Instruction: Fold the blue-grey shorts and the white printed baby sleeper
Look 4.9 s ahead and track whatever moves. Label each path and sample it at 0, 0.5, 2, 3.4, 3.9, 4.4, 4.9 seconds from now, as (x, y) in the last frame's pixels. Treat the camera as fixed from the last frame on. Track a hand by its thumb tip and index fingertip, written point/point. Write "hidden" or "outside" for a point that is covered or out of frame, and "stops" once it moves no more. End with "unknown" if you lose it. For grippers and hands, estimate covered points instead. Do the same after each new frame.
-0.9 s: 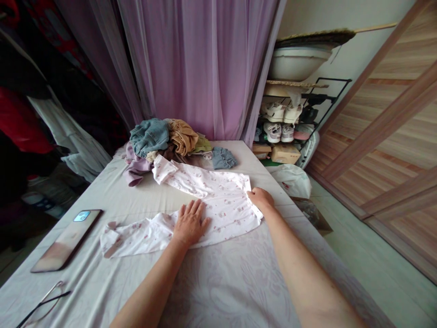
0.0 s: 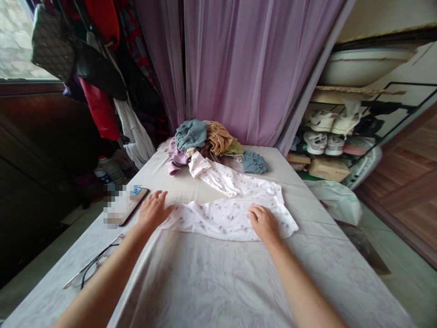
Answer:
white printed baby sleeper pants: (229, 208) (228, 209) (223, 205) (227, 204) (230, 202) (236, 200) (237, 194)
left hand: (171, 205)/(168, 192) (159, 202)/(152, 206) (178, 199)/(178, 201) (190, 230)/(189, 207) (215, 207)/(217, 198) (234, 194)/(230, 186) (232, 189)/(232, 184)
right hand: (252, 211)/(248, 212) (252, 212)/(247, 212) (229, 191)/(227, 193) (275, 230)/(262, 221) (286, 212)/(283, 208) (278, 201)/(274, 188) (286, 188)/(279, 178)

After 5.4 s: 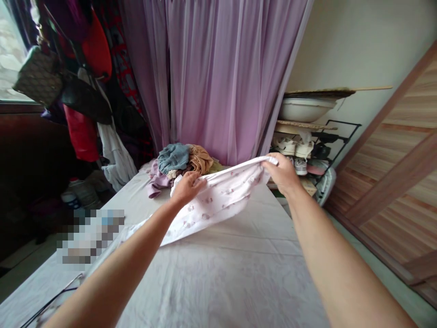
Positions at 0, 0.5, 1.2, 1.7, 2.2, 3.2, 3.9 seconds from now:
white printed baby sleeper pants: (213, 197) (230, 179) (225, 194) (210, 226) (212, 224) (206, 226) (208, 224)
left hand: (206, 181)/(203, 180) (213, 200)/(215, 194) (167, 194)/(163, 197) (164, 216)/(158, 214) (158, 211)/(152, 211) (152, 213)/(150, 214) (146, 217)/(139, 217)
right hand: (261, 162)/(261, 158) (255, 111)/(258, 90) (296, 164)/(298, 162) (267, 220)/(268, 214) (272, 222)/(276, 217) (222, 205)/(221, 206) (243, 219)/(241, 214)

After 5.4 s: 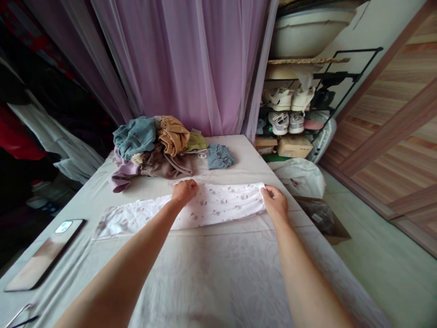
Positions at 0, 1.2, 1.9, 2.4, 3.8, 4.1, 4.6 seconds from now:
white printed baby sleeper pants: (198, 206) (196, 204) (192, 205) (187, 207) stops
left hand: (196, 187)/(196, 188) (181, 193)/(178, 193) (178, 218)/(178, 219) (146, 231)/(148, 232) (130, 232)/(135, 232) (128, 231)/(132, 233) (126, 234)/(130, 237)
right hand: (263, 189)/(261, 188) (233, 199)/(229, 200) (223, 213)/(220, 212) (215, 218)/(211, 221) (216, 218)/(214, 220) (216, 218)/(214, 220) (216, 220)/(214, 224)

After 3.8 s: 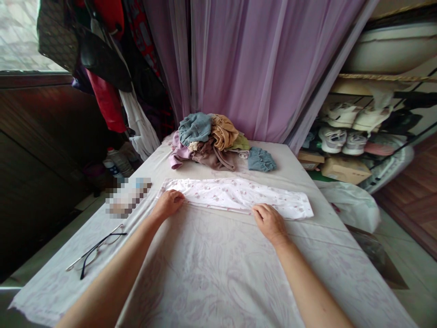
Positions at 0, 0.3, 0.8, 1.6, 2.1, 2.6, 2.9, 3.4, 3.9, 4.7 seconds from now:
left hand: (182, 199)/(184, 201) (181, 198)/(182, 200) (181, 199)/(181, 203) (162, 192)/(159, 194) (160, 191)/(157, 196) (160, 193)/(156, 193) (167, 190)/(162, 191) (172, 181)/(169, 185) (167, 183)/(163, 184) (210, 208)/(211, 193)
right hand: (255, 210)/(251, 212) (255, 209)/(251, 212) (255, 211)/(251, 215) (235, 210)/(232, 210) (236, 210)/(232, 211) (236, 211)/(232, 210) (237, 211)/(232, 210) (238, 210)/(233, 210) (240, 209)/(235, 209) (308, 219)/(300, 214)

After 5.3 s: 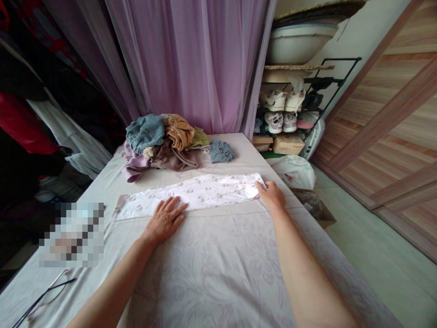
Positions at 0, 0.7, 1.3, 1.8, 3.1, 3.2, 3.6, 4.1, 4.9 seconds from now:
white printed baby sleeper pants: (197, 193) (195, 194) (196, 194) (196, 194) (198, 193) (196, 191) (197, 183) (197, 192) (200, 197)
left hand: (183, 215)/(187, 204) (182, 215)/(187, 205) (187, 210)/(189, 208) (197, 201)/(188, 190) (144, 197)/(145, 194) (144, 190)/(144, 189) (131, 197)/(136, 194) (118, 202)/(126, 197) (162, 212)/(165, 203)
right hand: (256, 184)/(264, 185) (263, 197)/(256, 193) (254, 194)/(247, 188) (202, 199)/(203, 187) (245, 176)/(243, 173) (245, 169)/(242, 167) (259, 181)/(250, 179) (263, 187)/(252, 181) (267, 190)/(266, 186)

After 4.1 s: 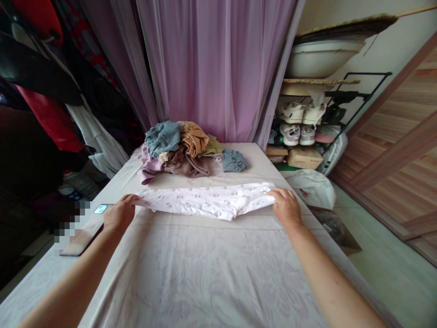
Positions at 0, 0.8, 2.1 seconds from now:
left hand: (132, 203)/(139, 199) (173, 218)/(176, 209) (232, 232)/(230, 226)
right hand: (278, 202)/(267, 195) (282, 206)/(281, 202) (267, 207)/(261, 203)

